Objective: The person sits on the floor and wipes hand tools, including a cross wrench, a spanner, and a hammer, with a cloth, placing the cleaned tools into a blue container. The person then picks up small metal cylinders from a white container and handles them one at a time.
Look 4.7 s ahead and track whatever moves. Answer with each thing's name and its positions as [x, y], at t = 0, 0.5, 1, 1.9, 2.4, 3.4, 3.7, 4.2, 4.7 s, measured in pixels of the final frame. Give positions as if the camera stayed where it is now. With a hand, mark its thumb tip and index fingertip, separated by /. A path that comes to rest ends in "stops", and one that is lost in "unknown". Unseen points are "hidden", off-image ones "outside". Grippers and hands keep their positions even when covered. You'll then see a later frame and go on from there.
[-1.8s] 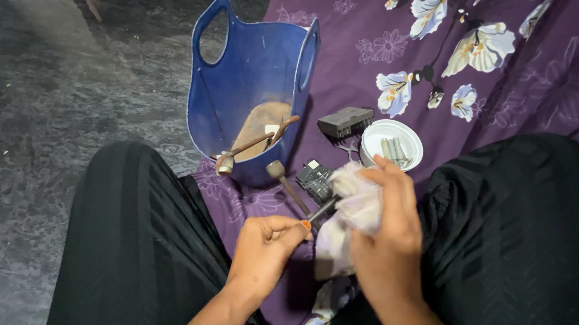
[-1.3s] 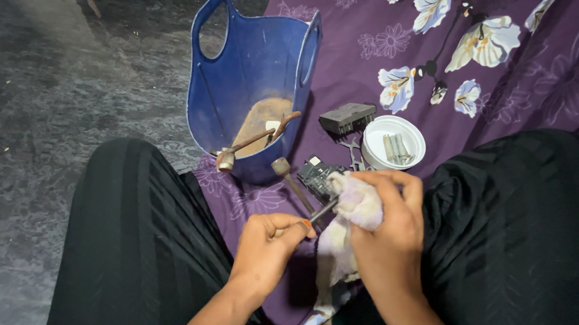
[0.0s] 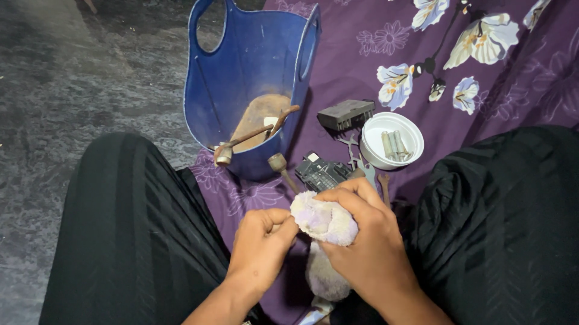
metal cross wrench: [291, 184] [303, 248] [316, 250] [319, 214] [316, 187] [317, 197] [314, 200] [328, 206] [327, 207]
white and lilac cloth: [326, 226] [336, 219] [349, 211] [347, 211] [326, 235] [323, 247] [330, 247] [319, 256] [374, 210]
left hand: [296, 221]/[300, 232] [319, 248]/[313, 250] [325, 260]/[316, 255] [312, 226]/[308, 223] [300, 208]/[298, 198] [311, 210]/[307, 197] [307, 212]/[303, 190] [322, 218]/[325, 207] [314, 223]/[310, 209]
right hand: [315, 230]/[319, 200] [344, 222]/[337, 183] [355, 215]/[350, 169] [356, 210]/[362, 178] [321, 232]/[331, 199] [331, 252]/[324, 210] [322, 217]/[304, 213] [301, 273]/[300, 264] [394, 181]/[369, 176]

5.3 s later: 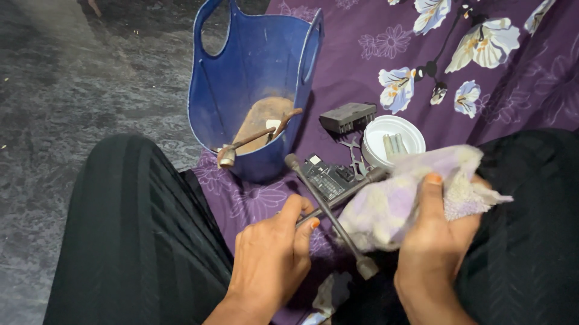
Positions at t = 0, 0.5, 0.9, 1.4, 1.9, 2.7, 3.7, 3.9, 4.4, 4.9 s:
metal cross wrench: [325, 208] [324, 215] [320, 195] [211, 118] [219, 84] [263, 128] stops
white and lilac cloth: [407, 197] [348, 196] [390, 196] [382, 201] [376, 202] [375, 203] [326, 245] [314, 251] [312, 253] [328, 265]
left hand: [313, 222]/[304, 210] [315, 224]/[308, 212] [303, 208]/[298, 187] [208, 169]/[196, 111] [201, 128]/[203, 90] [194, 119]/[176, 86] [292, 240]/[302, 216] [284, 263]/[300, 210] [292, 245]/[310, 211] [293, 272]/[310, 238]
right hand: [427, 173]/[440, 162] [351, 217]/[349, 182] [400, 178]/[421, 169] [390, 183]/[407, 174] [386, 182]/[403, 174] [384, 183]/[396, 176] [319, 254]/[329, 230] [319, 285]/[312, 262] [293, 279]/[298, 225] [361, 215]/[370, 186]

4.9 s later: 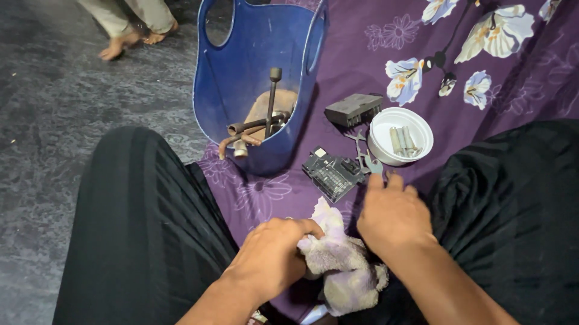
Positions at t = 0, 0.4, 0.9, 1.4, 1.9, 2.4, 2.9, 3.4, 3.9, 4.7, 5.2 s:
white and lilac cloth: [338, 260] [336, 260] [338, 267] [338, 267] [338, 267] [355, 209] [310, 202] [356, 175] [311, 206] [325, 207] [316, 200]
flat silver spanner: [374, 168] [373, 183] [352, 162] [338, 175] [320, 174] [315, 170] [338, 161] [335, 192] [330, 161] [342, 164] [326, 148]
left hand: [302, 267]/[319, 233] [299, 267]/[320, 236] [312, 205]/[318, 206] [307, 210]/[315, 213] [293, 200]/[309, 201] [298, 206]/[311, 206] [293, 219]/[314, 208] [304, 219]/[319, 214] [298, 215]/[313, 207] [305, 213]/[321, 212] [295, 204]/[314, 199]
right hand: [371, 210]/[380, 180] [366, 228]/[370, 204] [352, 188]/[375, 158] [317, 217]/[335, 192] [316, 208]/[330, 193] [366, 203]/[373, 165] [339, 224]/[316, 193] [375, 200]/[364, 160] [323, 226]/[313, 206] [324, 209]/[326, 188] [326, 217]/[319, 196]

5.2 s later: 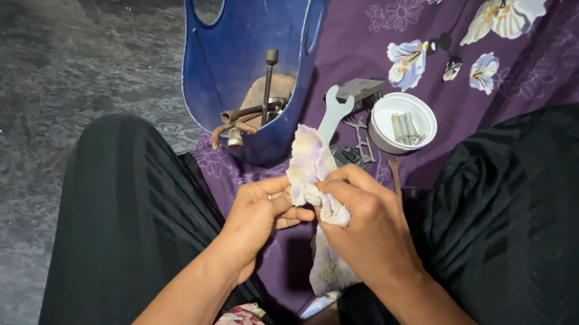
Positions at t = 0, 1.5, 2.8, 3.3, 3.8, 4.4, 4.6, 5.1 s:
white and lilac cloth: [317, 190] [325, 210] [337, 230] [342, 223] [342, 221] [308, 222] [312, 221] [376, 171]
flat silver spanner: [326, 135] [342, 149] [348, 160] [298, 163] [304, 194] [317, 182] [327, 172] [340, 199]
left hand: [294, 194]/[314, 189] [305, 200]/[324, 195] [307, 209]/[323, 207] [252, 155]/[302, 183] [274, 186]/[305, 196] [288, 215]/[308, 212] [295, 221]/[309, 213] [314, 228]/[327, 215]
right hand: [326, 207]/[320, 185] [317, 204]/[325, 183] [331, 188]/[332, 187] [341, 197]/[347, 180] [352, 205]/[346, 185] [313, 230]/[305, 209] [314, 223]/[303, 201] [383, 159]/[407, 142]

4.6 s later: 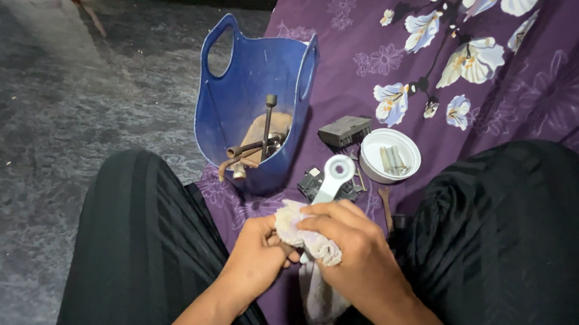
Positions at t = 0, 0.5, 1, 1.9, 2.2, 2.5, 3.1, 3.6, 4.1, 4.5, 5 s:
white and lilac cloth: [309, 244] [368, 198] [333, 214] [331, 204] [313, 232] [370, 200] [323, 233] [321, 254] [352, 221] [332, 228] [353, 218]
flat silver spanner: [324, 197] [336, 223] [314, 215] [320, 217] [327, 194] [338, 224] [322, 191] [292, 204] [319, 200] [310, 217] [330, 214]
left hand: [294, 244]/[308, 235] [312, 251]/[324, 237] [299, 230]/[305, 220] [306, 235]/[315, 225] [302, 235]/[312, 230] [314, 250]/[328, 241] [305, 228]/[318, 222] [243, 181]/[283, 204] [277, 204]/[299, 215] [286, 211]/[306, 221] [289, 216]/[304, 226]
right hand: [312, 246]/[301, 225] [374, 186]/[395, 171] [336, 224]/[330, 192] [339, 216]/[338, 180] [314, 237]/[317, 213] [360, 193]/[380, 176] [324, 233]/[318, 208] [320, 239]/[312, 229] [355, 215]/[362, 183] [322, 219]/[333, 181] [361, 200]/[364, 164]

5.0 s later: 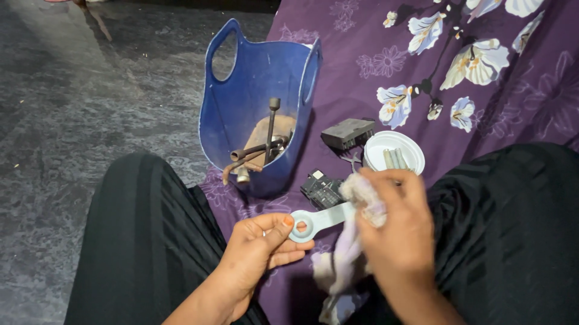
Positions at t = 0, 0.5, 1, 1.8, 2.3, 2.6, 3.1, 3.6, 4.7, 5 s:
white and lilac cloth: [355, 221] [325, 225] [336, 214] [378, 212] [352, 219] [349, 220] [333, 253] [333, 237] [324, 235] [322, 234]
flat silver spanner: [331, 217] [303, 220] [311, 215] [334, 203] [318, 221] [316, 221] [322, 200] [319, 233] [306, 241] [316, 222]
left hand: [290, 219]/[306, 229] [285, 215]/[301, 224] [285, 213]/[302, 221] [279, 212]/[295, 219] [292, 228]/[302, 221] [314, 244]/[313, 235] [312, 231]/[324, 232] [305, 220]/[299, 219] [292, 223]/[310, 238] [290, 223]/[308, 231]
right hand: [362, 203]/[365, 167] [328, 238]/[324, 191] [334, 224]/[334, 181] [385, 182]/[404, 166] [348, 207]/[358, 179] [347, 213]/[355, 181] [343, 200]/[325, 208] [318, 233]/[328, 211] [321, 243]/[317, 208] [317, 244]/[313, 206]

